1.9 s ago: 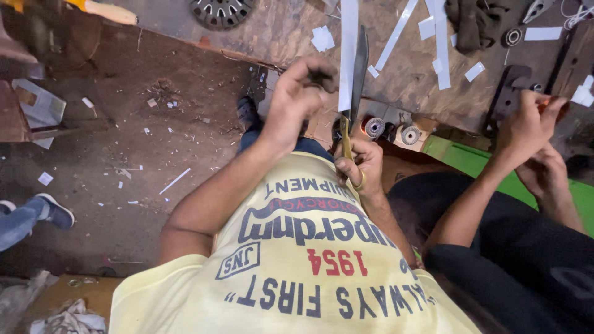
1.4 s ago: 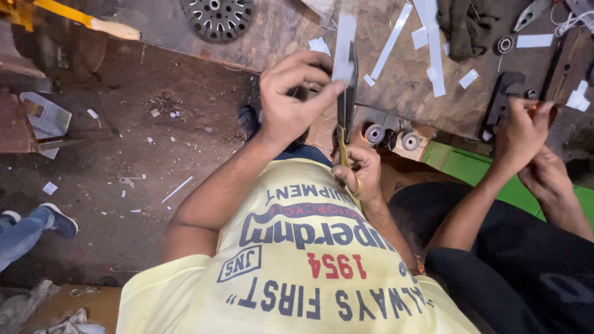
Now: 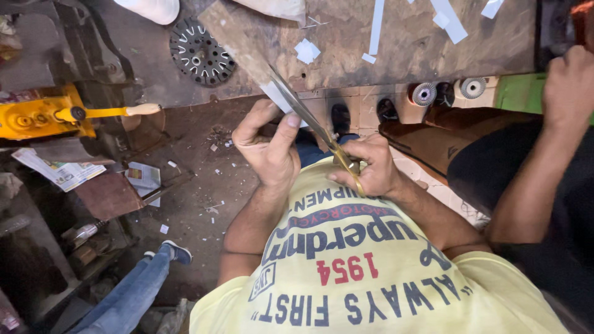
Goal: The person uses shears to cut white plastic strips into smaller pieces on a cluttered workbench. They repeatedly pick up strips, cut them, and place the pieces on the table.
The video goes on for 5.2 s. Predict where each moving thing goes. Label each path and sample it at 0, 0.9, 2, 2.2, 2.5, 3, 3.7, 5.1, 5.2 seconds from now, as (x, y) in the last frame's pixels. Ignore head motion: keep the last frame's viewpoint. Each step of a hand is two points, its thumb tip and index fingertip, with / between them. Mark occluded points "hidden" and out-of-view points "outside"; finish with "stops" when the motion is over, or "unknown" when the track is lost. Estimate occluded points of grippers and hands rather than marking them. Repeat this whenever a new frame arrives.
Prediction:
large brass-handled shears: (323, 135) (328, 131) (328, 130) (328, 135) (331, 134) (336, 138) (329, 137) stops
long white plastic strip: (255, 67) (282, 66) (295, 99) (294, 96) (299, 97) (303, 100) (303, 114) (305, 128) (306, 127)
left hand: (297, 119)/(283, 108) (292, 103)/(277, 87) (305, 117)/(292, 107) (296, 109)/(281, 98) (300, 109)/(283, 98) (302, 113)/(287, 104) (308, 122)/(295, 117) (306, 126)/(291, 122) (306, 126)/(290, 122)

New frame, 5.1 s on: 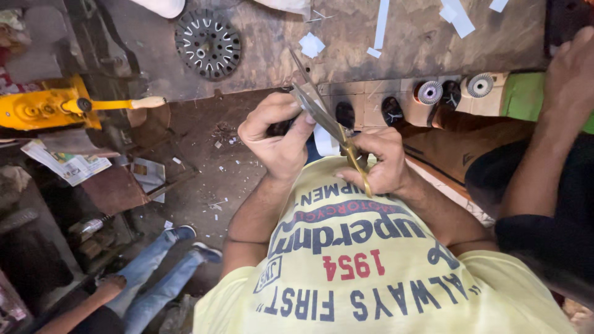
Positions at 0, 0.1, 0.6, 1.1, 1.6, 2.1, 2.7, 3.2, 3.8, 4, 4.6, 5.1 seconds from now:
large brass-handled shears: (336, 130) (336, 128) (339, 127) (391, 98) (368, 119) (358, 112) (359, 112) (360, 111) (355, 112) (353, 110) (369, 141) (345, 130)
long white plastic strip: (314, 116) (315, 115) (321, 116) (337, 81) (354, 72) (348, 68) (348, 68) (348, 68) (341, 72) (338, 71) (334, 75) (334, 78)
small white plastic piece: hidden hidden hidden hidden hidden hidden hidden (300, 114) (313, 99) stops
left hand: (315, 115)/(299, 110) (315, 114)/(299, 110) (320, 112)/(305, 107) (329, 77)/(326, 60) (314, 101)/(322, 93) (291, 118)/(289, 98) (286, 80)/(285, 73) (296, 118)/(298, 108) (309, 105)/(306, 99) stops
right hand: (337, 175)/(349, 152) (336, 171)/(349, 153) (337, 165)/(349, 154) (379, 138)/(384, 144) (369, 144)/(378, 152) (362, 138)/(370, 147) (362, 138)/(371, 148) (364, 138)/(372, 146) (359, 137)/(366, 147) (360, 136)/(367, 147) (386, 163)/(387, 169) (361, 154)/(363, 161)

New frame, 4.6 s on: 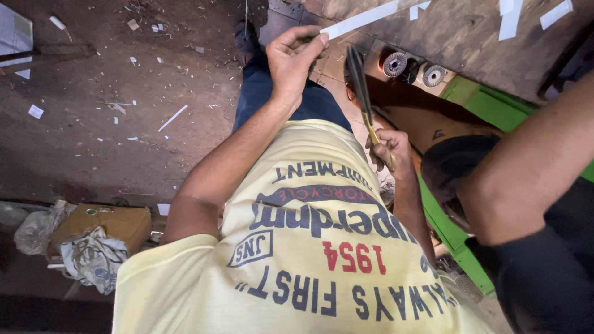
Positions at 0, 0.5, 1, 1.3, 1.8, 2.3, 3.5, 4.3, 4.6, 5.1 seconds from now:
large brass-handled shears: (367, 113) (351, 92) (349, 88) (349, 88) (349, 90) (371, 81) (363, 86) (363, 98) (357, 104) (352, 94)
long white plastic strip: (373, 16) (370, 20) (366, 24) (363, 26) (362, 28) (362, 28) (351, 25) (348, 26) (350, 29) (356, 30)
right hand: (379, 146)/(369, 147) (361, 129)/(352, 133) (349, 125)/(350, 130) (357, 126)/(349, 128) (346, 128)/(349, 131) (363, 118)/(362, 125) (358, 119)/(359, 130) (368, 132)/(359, 137) (366, 136)/(358, 141) (348, 130)/(351, 134)

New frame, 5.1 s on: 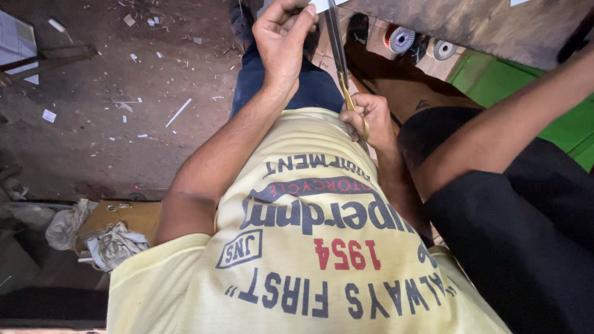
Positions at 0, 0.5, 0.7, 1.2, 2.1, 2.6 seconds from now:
large brass-handled shears: (343, 74) (362, 56) (353, 57) (351, 62) (353, 85) (344, 73)
long white plastic strip: (334, 2) outside outside outside outside outside
left hand: (311, 8)/(311, 3) outside (316, 24)/(326, 3) (310, 9)/outside (307, 3)/outside (313, 11)/outside
right hand: (341, 113)/(345, 118) (356, 98)/(355, 105) (351, 97)/(354, 109) (349, 96)/(352, 109) (367, 122)/(357, 123) (355, 112)/(345, 115)

